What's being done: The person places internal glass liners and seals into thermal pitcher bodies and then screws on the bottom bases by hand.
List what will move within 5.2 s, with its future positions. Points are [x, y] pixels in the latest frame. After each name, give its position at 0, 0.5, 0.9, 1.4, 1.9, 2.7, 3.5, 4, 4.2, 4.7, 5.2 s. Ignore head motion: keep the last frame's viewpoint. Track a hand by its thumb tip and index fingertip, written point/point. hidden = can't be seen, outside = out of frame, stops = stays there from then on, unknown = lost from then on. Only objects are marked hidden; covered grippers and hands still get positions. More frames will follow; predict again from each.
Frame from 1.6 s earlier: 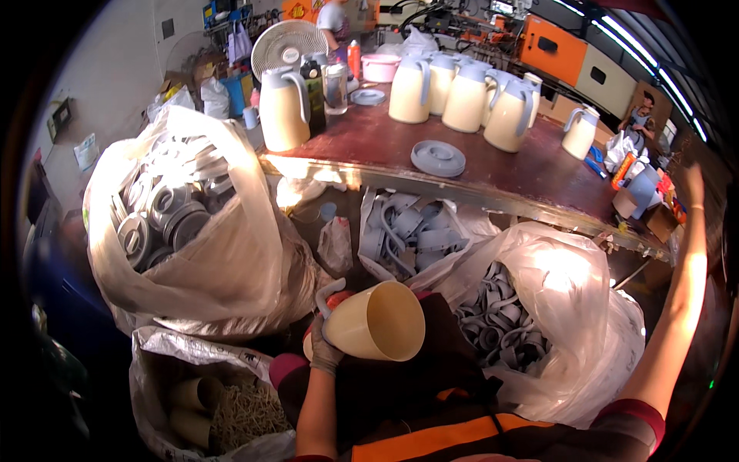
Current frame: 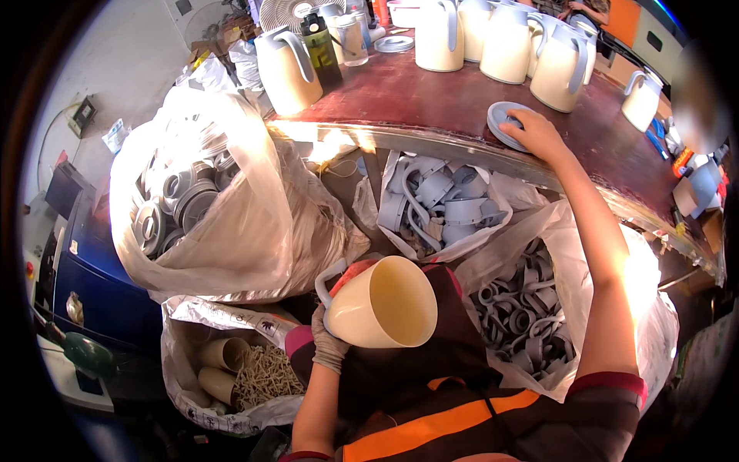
cream pitcher with blue-gray handle: [378, 304] [373, 321] [381, 327] [393, 347] [398, 352] [394, 350] [536, 94] hidden hidden hidden hidden
round gray threaded base: [510, 125] [547, 135] [421, 305] [425, 334] [429, 339] [456, 322] hidden hidden hidden hidden hidden
cream pitcher body: hidden hidden outside outside outside hidden hidden outside outside [285, 409] [381, 402]
cream plastic sprue: hidden hidden hidden hidden hidden hidden hidden hidden hidden [260, 413] [356, 381]
left hand: [321, 305]/[337, 294] [315, 340]/[335, 325] [323, 345]/[338, 334] [328, 349]/[343, 341] [328, 351]/[343, 342] [316, 349]/[329, 338] [316, 363]/[314, 358] outside outside/[307, 457] [283, 438]/[270, 436] [349, 405]/[338, 390]
right hand: [507, 124]/[514, 110] [534, 129]/[549, 124] [439, 313]/[416, 277] [439, 348]/[416, 316] [433, 358]/[421, 326] [436, 263]/[413, 270] [579, 91]/[567, 93] [470, 142]/[463, 133] [425, 174]/[417, 167] [373, 300]/[363, 297] [384, 380]/[379, 370]

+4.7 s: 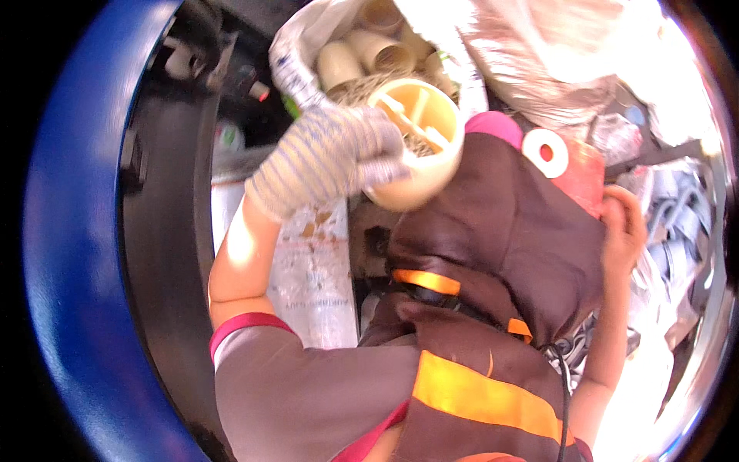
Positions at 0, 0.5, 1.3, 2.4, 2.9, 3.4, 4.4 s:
cream pitcher body: [418, 148] [492, 260] [500, 273] [505, 258] [518, 262] [509, 273] [520, 272]
blue-gray spout top with handle: hidden hidden hidden hidden [644, 290] [566, 246] [575, 216]
cream plastic sprue: [413, 119] [538, 228] hidden hidden hidden hidden hidden
left hand: [394, 172]/[380, 153] [503, 235]/[514, 210] [520, 188]/[516, 186] [555, 207]/[556, 216] [573, 213]/[578, 219] [567, 206]/[575, 213] [565, 174]/[578, 203]
right hand: [613, 203]/[612, 189] [550, 261]/[558, 250] [551, 293]/[562, 282] [558, 297]/[558, 303] [625, 338]/[626, 360] [576, 290]/[602, 260] [602, 238]/[594, 236]

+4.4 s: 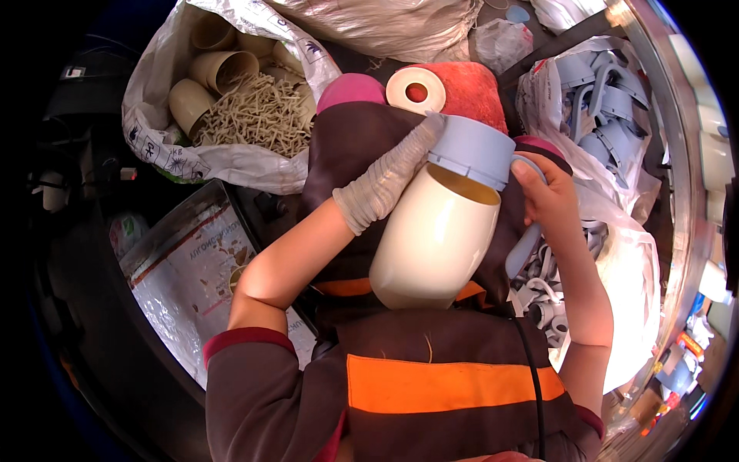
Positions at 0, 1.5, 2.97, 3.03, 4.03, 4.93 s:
cream pitcher body: [435, 239] [459, 124] [515, 126] [513, 121] [329, 125] [344, 158]
blue-gray spout top with handle: [473, 152] [501, 73] [564, 63] [551, 48] [232, 135] [248, 174]
cream plastic ring: [416, 92] [533, 14] [427, 104] [418, 85] stops
translucent plastic bag of gray bases: [375, 28] [375, 28] [375, 28] [375, 28] outside outside
left hand: [437, 114]/[471, 136] [524, 52]/outside [441, 73]/[433, 53] [445, 64]/[438, 46] [213, 126]/[248, 104] [233, 163]/[267, 143]
right hand: [517, 164]/[509, 162] [511, 109]/[511, 91] [581, 129]/[574, 130] [579, 125]/[575, 125] outside outside

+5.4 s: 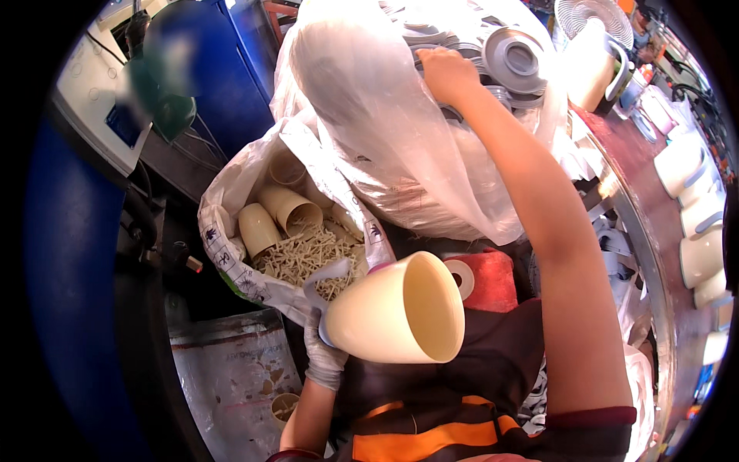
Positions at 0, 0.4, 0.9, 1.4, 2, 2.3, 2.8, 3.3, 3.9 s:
cream pitcher body: [395, 310] [414, 287] [438, 320] [461, 332] [691, 249] [692, 229] [692, 229] hidden hidden
cream pitcher body: [285, 410] [285, 410] [285, 410] [285, 410] [285, 410] [285, 410] [293, 425] [302, 440] [283, 361]
blue-gray spout top with handle: [324, 325] [347, 307] [379, 327] [408, 309] [728, 235] [717, 219] [717, 219] hidden hidden
round gray threaded base: [433, 58] [474, 267] [512, 332] [534, 345] hidden hidden hidden hidden hidden
cream plastic sprue: hidden hidden hidden hidden [290, 409] [293, 419] [298, 437] [304, 454] [283, 368]
left hand: [312, 310]/[335, 300] [334, 290]/[361, 280] [375, 297]/[401, 294] [415, 317]/[422, 304] [281, 282]/[278, 277] [281, 377]/[268, 375] [318, 436]/[312, 423] [302, 437]/[303, 418] [258, 351]/[248, 347]
right hand: [417, 77]/[427, 56] [484, 274]/[483, 227] [505, 358]/[518, 318] [531, 289]/[517, 284] [715, 272]/[707, 257] [687, 257]/[693, 255] [574, 295]/[584, 280] [536, 303]/[538, 290] [482, 321]/[480, 310]

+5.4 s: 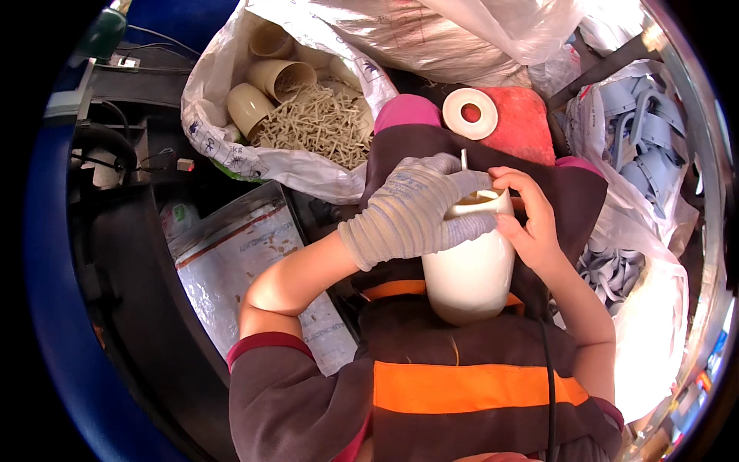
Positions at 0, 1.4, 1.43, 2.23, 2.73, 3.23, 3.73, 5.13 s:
cream pitcher body: [469, 256] [564, 250] [566, 250] [499, 258] [473, 249] [472, 259] [480, 269] [563, 166]
blue-gray spout top with handle: hidden hidden hidden [601, 193] [511, 168] [496, 183] [518, 197] [546, 117]
cream plastic ring: [470, 113] [470, 113] [470, 113] [470, 113] [470, 113] [470, 113] [470, 113] [555, 76]
left hand: [482, 227]/[482, 183] [486, 175]/[502, 174] [489, 176]/[504, 175] [496, 182]/[510, 188] [455, 128]/[503, 160] [486, 185]/[502, 173] [508, 183]/[516, 172] [560, 96]/[575, 46]
right hand: [495, 220]/[498, 185] [603, 283]/[600, 286] [604, 285]/[602, 289] [626, 236]/[631, 211] [562, 177]/[549, 162] [537, 192]/[531, 175] [562, 204]/[554, 235] [552, 160]/[550, 141]

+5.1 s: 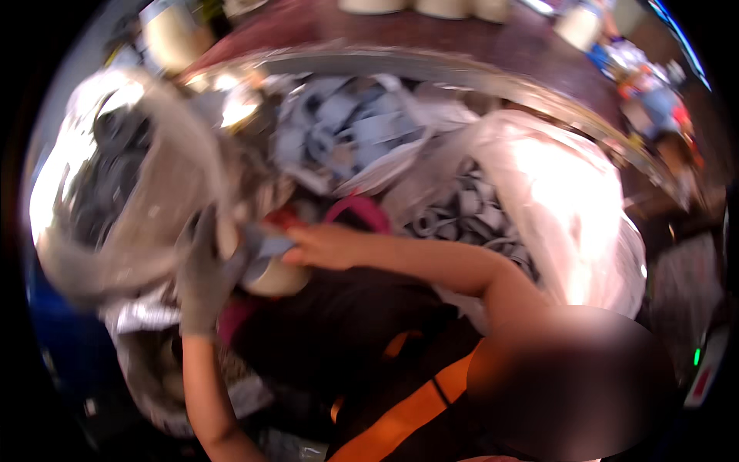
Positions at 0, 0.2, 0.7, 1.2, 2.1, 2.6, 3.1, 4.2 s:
cream pitcher body: [277, 275] [274, 276] [281, 276] [285, 276] [297, 237] [321, 270] [259, 330] [248, 291]
blue-gray spout top with handle: [263, 245] [247, 245] [281, 242] [283, 245] [287, 145] [271, 230] [220, 358] [230, 347]
cream plastic ring: [226, 234] [233, 232] [252, 224] [251, 231] [176, 237] [262, 277] [262, 277] hidden
round gray threaded base: hidden hidden hidden hidden hidden hidden [130, 184] [229, 256]
left hand: [239, 241]/[211, 205] [166, 209]/[141, 170] [265, 237]/[237, 196] [259, 234]/[232, 196] [183, 245]/[170, 224] [225, 289]/[221, 270] [206, 362]/[217, 341] [211, 348]/[219, 325]
right hand: [290, 262]/[289, 244] [296, 247]/[300, 244] [296, 251]/[301, 243] [299, 250]/[297, 232] [338, 147]/[331, 169] [294, 191]/[308, 193] [129, 172]/[143, 156] [282, 285]/[255, 261]

